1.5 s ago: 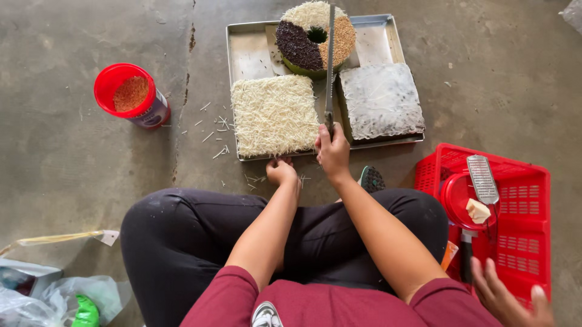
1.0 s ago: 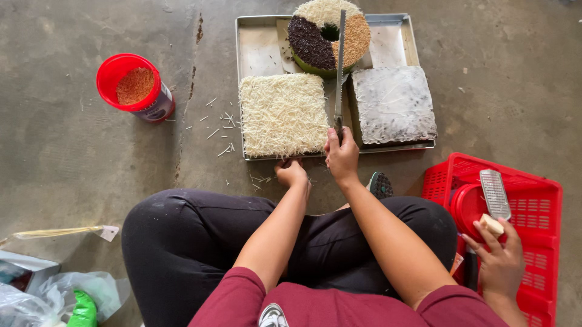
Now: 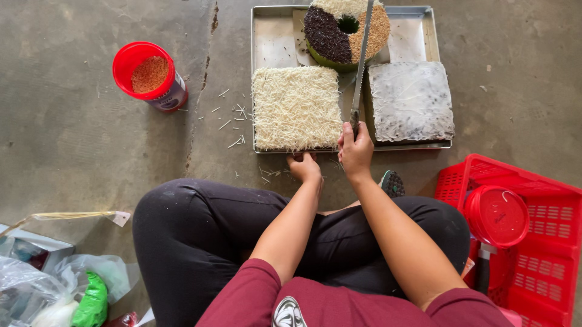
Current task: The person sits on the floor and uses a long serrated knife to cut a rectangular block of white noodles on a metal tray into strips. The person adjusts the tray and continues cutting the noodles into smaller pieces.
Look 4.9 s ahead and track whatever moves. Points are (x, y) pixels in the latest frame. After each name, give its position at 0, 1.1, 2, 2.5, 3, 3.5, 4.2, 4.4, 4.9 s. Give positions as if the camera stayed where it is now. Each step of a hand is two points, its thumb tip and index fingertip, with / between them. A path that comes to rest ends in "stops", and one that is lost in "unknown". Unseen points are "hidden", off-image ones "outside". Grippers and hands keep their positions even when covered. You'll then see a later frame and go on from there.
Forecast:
long serrated knife: (360, 74) (448, 118) (328, 187) (492, 99) (480, 88) (478, 88) (477, 89) (467, 94) (491, 123)
left hand: (305, 147)/(299, 147) (328, 192)/(326, 188) (169, 181)/(176, 177) (284, 106)/(288, 101) (300, 98)/(299, 97) (297, 95)/(296, 98) (301, 90)/(299, 93) (308, 54)/(310, 51) (170, 159)/(177, 155)
right hand: (346, 121)/(345, 130) (440, 127)/(432, 120) (362, 219)/(357, 203) (456, 139)/(457, 133) (453, 130)/(459, 122) (451, 130)/(457, 122) (449, 130)/(456, 122) (443, 131)/(450, 123) (476, 132)/(476, 121)

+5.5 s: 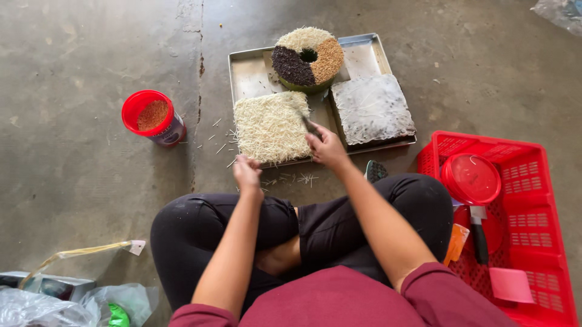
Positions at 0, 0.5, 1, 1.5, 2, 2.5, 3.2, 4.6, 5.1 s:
long serrated knife: (302, 118) (221, 124) (215, 93) (249, 134) (271, 107) (311, 114) (318, 118) (243, 110) (260, 111)
grey-green cloth: hidden hidden hidden hidden hidden hidden hidden (399, 289) (380, 279)
left hand: (236, 149)/(247, 150) (235, 138)/(236, 143) (223, 135)/(224, 143) (249, 146)/(249, 150) (250, 145)/(264, 163) (228, 158)/(190, 144) (159, 223)/(164, 209) (248, 144)/(252, 146) (259, 148)/(260, 143)
right hand: (307, 136)/(306, 123) (294, 151)/(294, 127) (394, 113)/(385, 117) (322, 152)/(324, 148) (311, 151)/(311, 149) (316, 145)/(306, 151) (321, 143)/(308, 145) (302, 152)/(300, 154) (358, 237)/(368, 240)

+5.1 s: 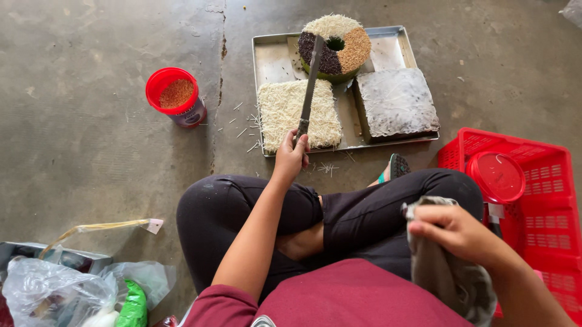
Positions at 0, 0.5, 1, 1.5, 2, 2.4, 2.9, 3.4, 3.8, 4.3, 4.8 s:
long serrated knife: (308, 98) (312, 115) (342, 149) (346, 176) (322, 215) (261, 165) (259, 113) (300, 111) (324, 89) (397, 101) (397, 103)
grey-green cloth: (447, 268) (373, 226) (356, 224) (357, 221) (362, 219) (357, 231) (454, 271) hidden hidden hidden hidden
left hand: (306, 135)/(305, 131) (307, 157)/(309, 157) (327, 190)/(325, 185) (326, 219)/(325, 217) (302, 250)/(300, 246) (246, 220)/(253, 219) (259, 160)/(266, 158) (297, 158)/(300, 160) (301, 128)/(297, 122) (242, 128)/(256, 140) (243, 125)/(256, 140)
right hand: (412, 228)/(420, 231) (351, 173)/(344, 162) (339, 172)/(333, 176) (349, 167)/(343, 170) (359, 163)/(352, 166) (343, 187)/(336, 189) (483, 268)/(458, 255) (402, 231)/(395, 214) (318, 123)/(309, 128) (368, 115)/(378, 123) (368, 117)/(366, 125)

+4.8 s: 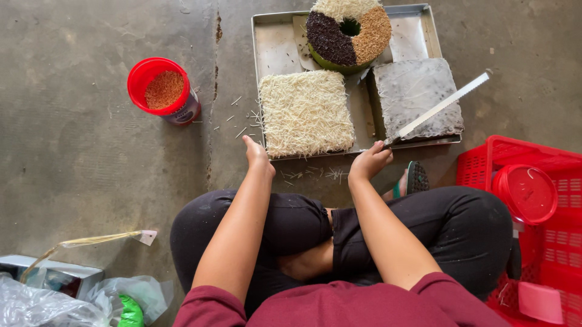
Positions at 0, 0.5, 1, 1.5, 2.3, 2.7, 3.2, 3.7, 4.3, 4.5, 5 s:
long serrated knife: (425, 117) (374, 93) (291, 115) (289, 117) (290, 117) (290, 118) (290, 118) (290, 119) stops
left hand: (241, 133)/(256, 146) (250, 121)/(260, 138) (253, 127)/(271, 140) (249, 126)/(267, 131) stops
right hand: (388, 132)/(384, 138) (356, 119)/(351, 123) (294, 159)/(302, 128) (292, 158)/(297, 127) (292, 159)/(297, 128) (293, 159)/(297, 129) (294, 156)/(298, 127) (294, 159)/(298, 129) (291, 161)/(295, 130) stops

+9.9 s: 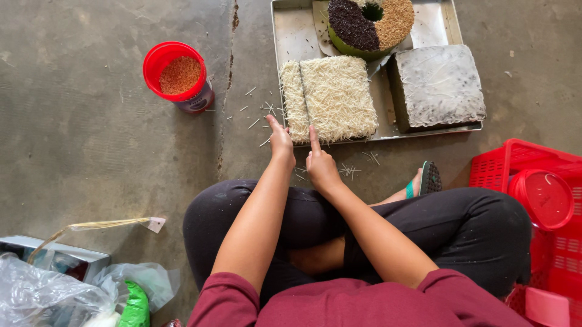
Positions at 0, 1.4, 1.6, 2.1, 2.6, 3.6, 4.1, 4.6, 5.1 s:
long serrated knife: (308, 115) (309, 115) (308, 116) (308, 117) (335, 106) stops
right hand: (308, 152)/(314, 121) (308, 152)/(314, 121) (308, 154)/(315, 124) (308, 158)/(315, 129) (334, 145)/(342, 113) stops

